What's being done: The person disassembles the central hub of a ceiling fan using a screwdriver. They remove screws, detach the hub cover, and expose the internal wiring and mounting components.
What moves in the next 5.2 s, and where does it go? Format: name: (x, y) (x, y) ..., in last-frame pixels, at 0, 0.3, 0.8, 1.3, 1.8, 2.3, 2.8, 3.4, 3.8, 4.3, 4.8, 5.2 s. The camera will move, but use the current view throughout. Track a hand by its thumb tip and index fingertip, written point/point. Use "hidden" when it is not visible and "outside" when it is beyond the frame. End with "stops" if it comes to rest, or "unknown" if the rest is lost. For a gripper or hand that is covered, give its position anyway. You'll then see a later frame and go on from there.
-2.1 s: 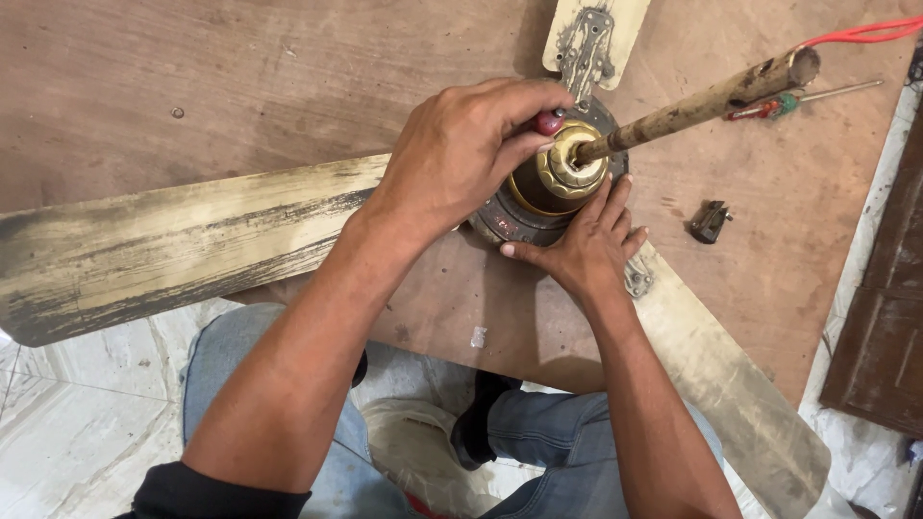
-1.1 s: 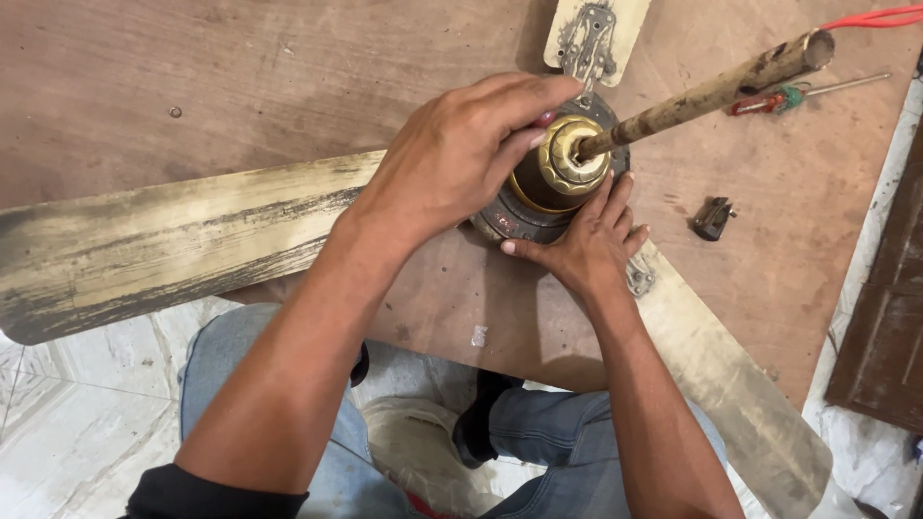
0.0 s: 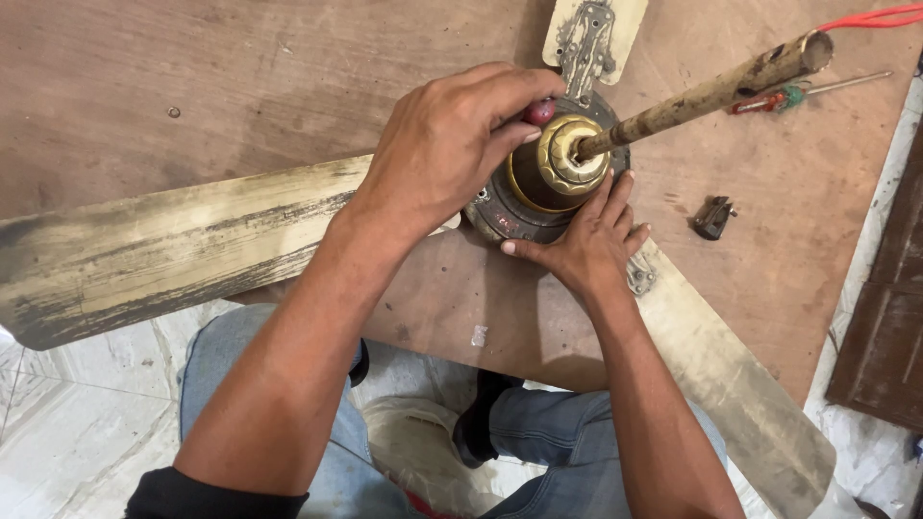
left hand: (537, 135)/(558, 86) (535, 135)/(572, 75) (534, 128)/(566, 81) (535, 130)/(556, 74) (531, 121)/(559, 58) (531, 122)/(554, 74) (537, 132)/(551, 89) (534, 134)/(570, 82) (538, 133)/(562, 84) (542, 135)/(554, 89) (531, 136)/(569, 85) (531, 138)/(558, 89)

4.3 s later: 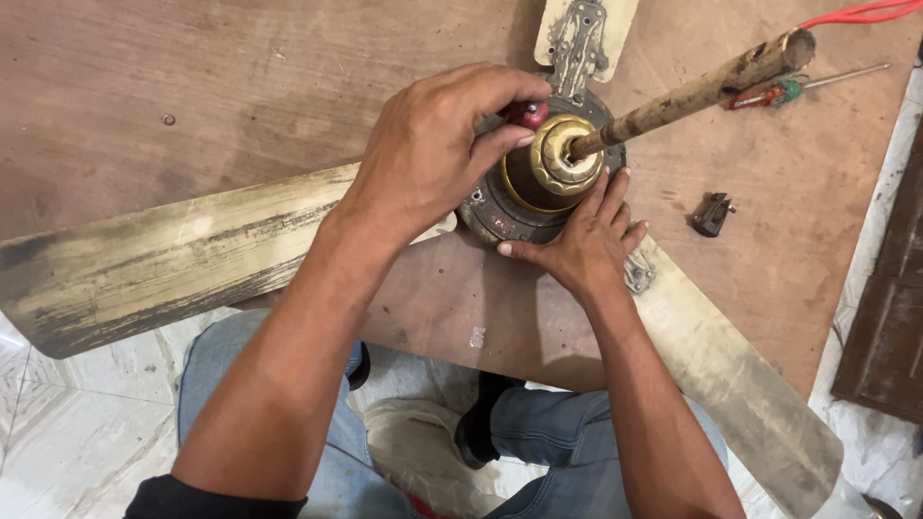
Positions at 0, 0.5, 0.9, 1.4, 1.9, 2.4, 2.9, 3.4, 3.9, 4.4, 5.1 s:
red-handled screwdriver: (531, 114) (532, 112) (522, 115) (524, 120) (530, 120) (518, 120) (515, 123) (560, 176) (452, 305) (486, 320) (486, 320)
left hand: (532, 135)/(542, 88) (521, 136)/(557, 84) (521, 138)/(546, 89) (531, 146)/(536, 100) (521, 138)/(558, 88) (523, 141)/(545, 91) (524, 145)/(539, 95) (562, 187)/(569, 147) (518, 316)/(515, 319) (498, 207)/(502, 119) (521, 210)/(501, 109)
right hand: (501, 254)/(611, 167) (500, 253)/(610, 165) (501, 254)/(609, 166) (501, 253)/(610, 165) (500, 253)/(615, 170) (501, 254)/(616, 173) (502, 253)/(617, 172) (509, 245)/(615, 172) (531, 242)/(620, 163) (519, 202)/(611, 122) (522, 193)/(611, 122)

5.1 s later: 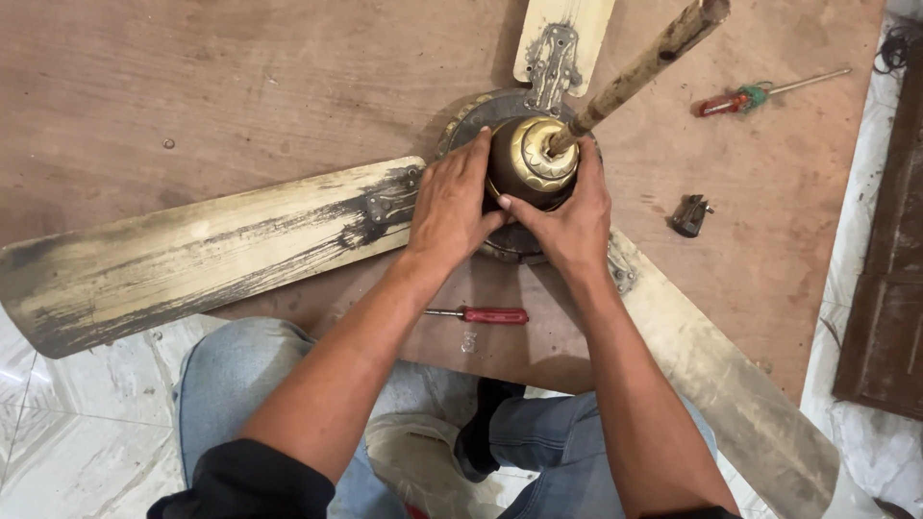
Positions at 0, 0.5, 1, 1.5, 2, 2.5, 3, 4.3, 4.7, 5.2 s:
brown and gold hub cover: (534, 163) (548, 149) (592, 109) (624, 96) (620, 94) (610, 94) (609, 92) (613, 117) (610, 114) (588, 127)
left hand: (506, 219)/(482, 126) (525, 208)/(497, 110) (548, 177)/(525, 60) (553, 159)/(545, 49) (562, 183)/(537, 50) (536, 118)/(553, 101) (530, 107)/(552, 92) (564, 139)/(594, 106) (547, 121)/(561, 101) (534, 105)/(557, 101)
right hand: (505, 202)/(583, 133) (519, 190)/(604, 115) (554, 161)/(665, 78) (580, 164)/(688, 60) (565, 185)/(695, 61) (559, 187)/(679, 62) (621, 152)/(657, 77) (756, 4)/(732, 12) (749, 12)/(726, 29) (758, 11)/(731, 41)

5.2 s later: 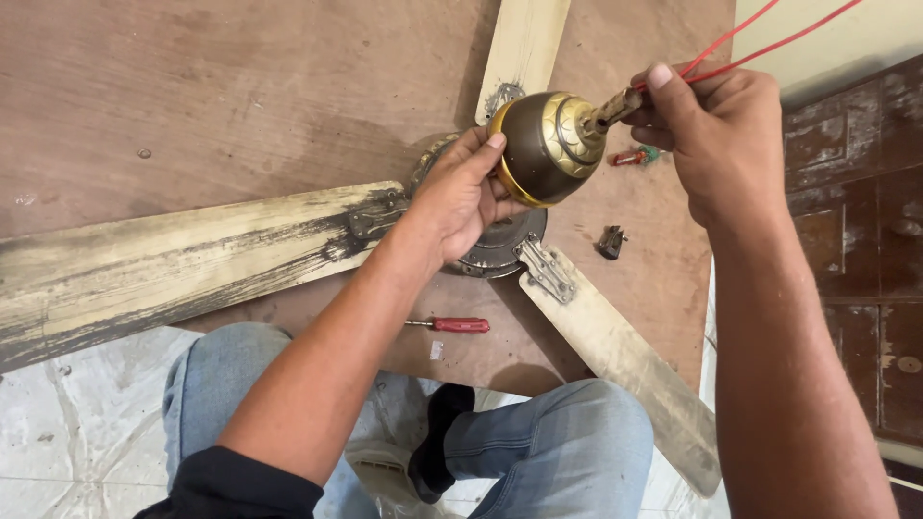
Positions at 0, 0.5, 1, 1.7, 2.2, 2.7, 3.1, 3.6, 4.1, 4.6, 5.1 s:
brown and gold hub cover: (547, 147) (558, 142) (562, 158) (565, 164) (554, 163) (574, 162) (569, 152) (585, 122) (757, 59) (844, 60) (697, 220)
left hand: (499, 134)/(515, 133) (504, 136)/(533, 130) (505, 134)/(531, 151) (521, 131)/(527, 143) (534, 158)/(548, 134) (542, 140)/(558, 129) (545, 133)/(560, 107) (553, 128)/(554, 67) (566, 119)/(601, 49) (521, 89)/(531, 49) (567, 152)/(576, 93)
right hand: (656, 71)/(639, 91) (649, 68)/(631, 85) (647, 75)/(626, 92) (647, 79)/(625, 97) (640, 85)/(622, 103) (637, 90)/(622, 101) (627, 111)/(631, 76) (550, 161)/(630, 67) (749, 67)/outside (885, 39)/outside unknown

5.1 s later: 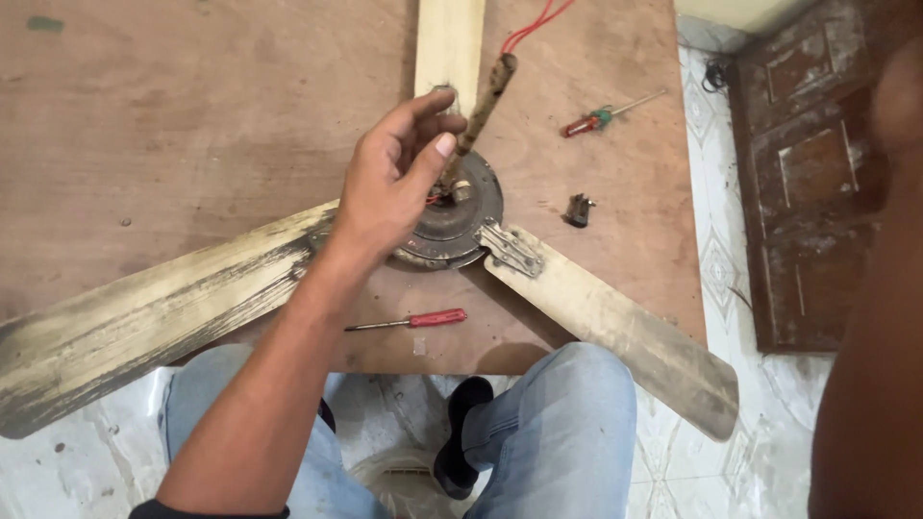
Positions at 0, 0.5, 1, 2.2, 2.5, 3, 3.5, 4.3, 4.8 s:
brown and gold hub cover: (583, 175) (538, 298) (471, 323) (456, 349) (452, 343) (473, 355) (474, 350) (462, 332) (476, 335)
left hand: (453, 146)/(452, 94) (492, 289)/(498, 263) (431, 317)/(430, 287) (466, 395)/(426, 301) (462, 397)/(435, 296) (464, 419)/(453, 303) (465, 404)/(444, 299) (462, 371)/(466, 335) (460, 364)/(468, 319)

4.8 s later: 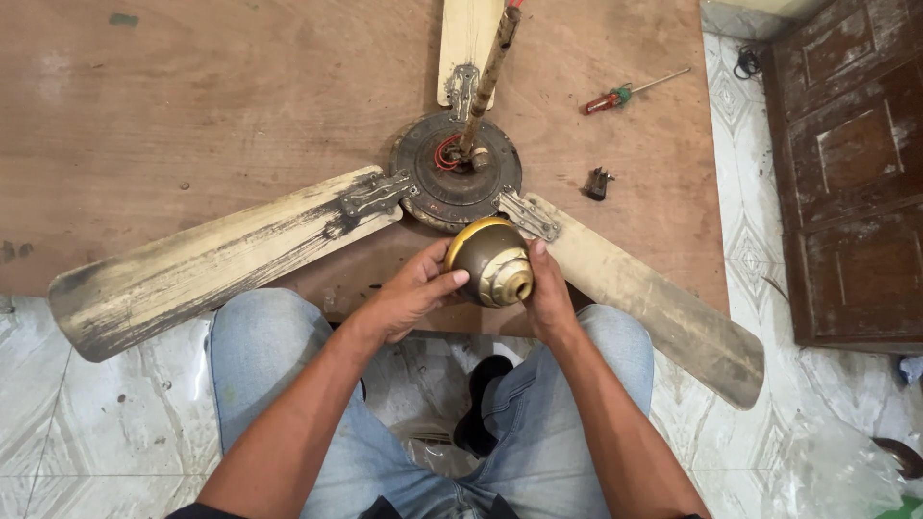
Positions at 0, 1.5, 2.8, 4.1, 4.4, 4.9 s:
red-handled screwdriver: (390, 284) (390, 284) (440, 256) (442, 295) (441, 299) (447, 304)
brown and gold hub cover: (489, 262) (479, 237) (649, 214) (655, 241) stops
left hand: (471, 278)/(481, 248) (469, 287)/(473, 268) (465, 313)/(465, 268) (418, 301)/(428, 294) (417, 305)/(428, 300) (435, 311)/(442, 291)
right hand: (540, 241)/(502, 239) (483, 280)/(500, 226) (642, 241)/(665, 185) (455, 334)/(462, 309) (472, 312)/(469, 275) (481, 312)/(480, 290)

